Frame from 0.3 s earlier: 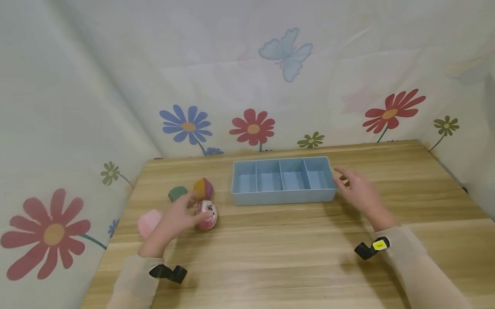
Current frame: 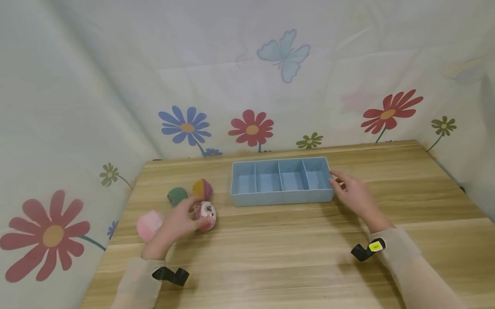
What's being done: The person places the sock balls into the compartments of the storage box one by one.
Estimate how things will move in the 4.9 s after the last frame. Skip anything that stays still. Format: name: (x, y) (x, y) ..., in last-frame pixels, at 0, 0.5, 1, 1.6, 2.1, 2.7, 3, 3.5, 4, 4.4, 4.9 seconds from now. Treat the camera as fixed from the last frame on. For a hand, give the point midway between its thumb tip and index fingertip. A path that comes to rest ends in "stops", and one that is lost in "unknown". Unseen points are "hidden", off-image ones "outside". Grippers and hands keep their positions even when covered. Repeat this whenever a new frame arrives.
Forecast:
pink and white patterned sock ball: (206, 215) (205, 216) (205, 216) (206, 217) (208, 207) (218, 192) (224, 187) (233, 179) (238, 176) (242, 176) (243, 177)
left hand: (204, 206) (206, 211) (205, 214) (207, 215) (209, 204) (220, 190) (225, 184) (233, 177) (239, 174) (243, 175) (243, 175)

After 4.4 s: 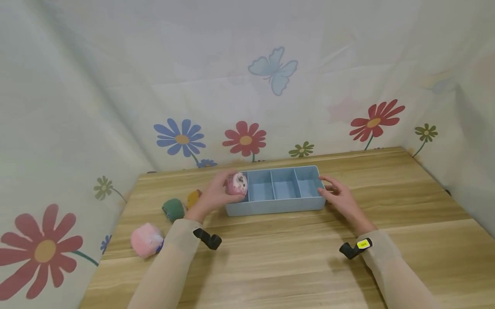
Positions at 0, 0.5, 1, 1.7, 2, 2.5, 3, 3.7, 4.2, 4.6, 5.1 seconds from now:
left hand: (237, 183) (238, 183) (239, 186) (240, 188) (239, 189) (234, 187) (224, 185) (210, 190) (200, 194) (201, 197) (200, 199)

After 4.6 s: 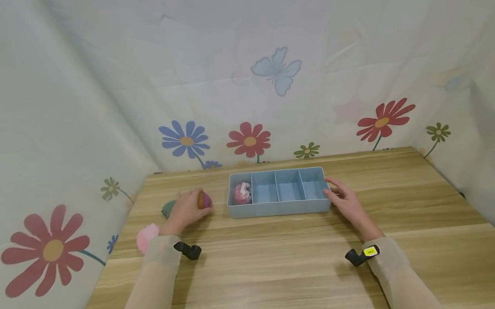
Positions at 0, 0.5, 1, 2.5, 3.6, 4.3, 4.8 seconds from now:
mustard and purple sock ball: (202, 201) (203, 202) (206, 198) (218, 189) (237, 183) (248, 183) (254, 184)
left hand: (205, 198) (204, 200) (205, 196) (218, 189) (236, 182) (247, 182) (253, 183)

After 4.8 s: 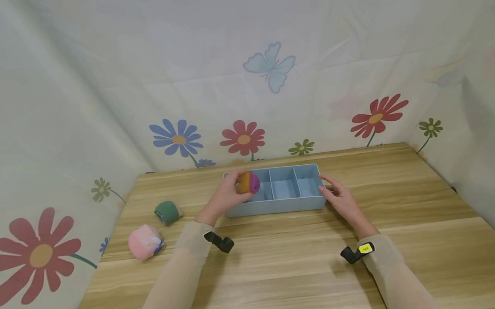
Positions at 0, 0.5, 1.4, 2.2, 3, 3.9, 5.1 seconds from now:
mustard and purple sock ball: (248, 183) (255, 182) (260, 185) (262, 190) stops
left hand: (248, 182) (254, 182) (258, 186) (260, 189) (254, 184) (229, 182) (194, 198)

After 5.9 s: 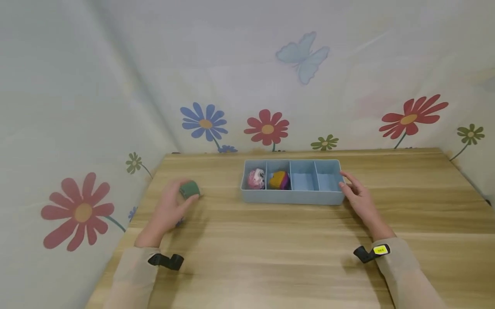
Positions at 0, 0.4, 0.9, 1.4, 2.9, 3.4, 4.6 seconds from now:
light pink fluffy sock ball: (169, 215) (169, 215) (169, 215) (170, 213) (170, 205) (176, 199) (202, 187)
left hand: (191, 188) (182, 192) (171, 205) (171, 208) (172, 201) (178, 196) (204, 185)

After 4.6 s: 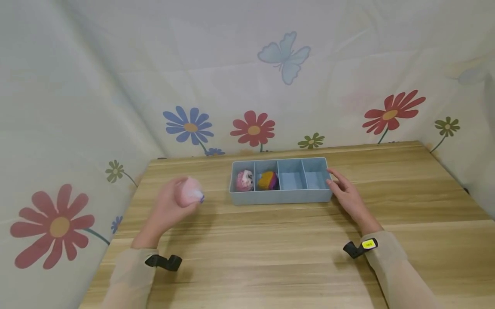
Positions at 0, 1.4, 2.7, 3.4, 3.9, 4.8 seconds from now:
light pink fluffy sock ball: (188, 191) (220, 181) (254, 175) (270, 171) (284, 171) (292, 171)
left hand: (191, 190) (221, 180) (254, 174) (270, 171) (283, 169) (290, 170)

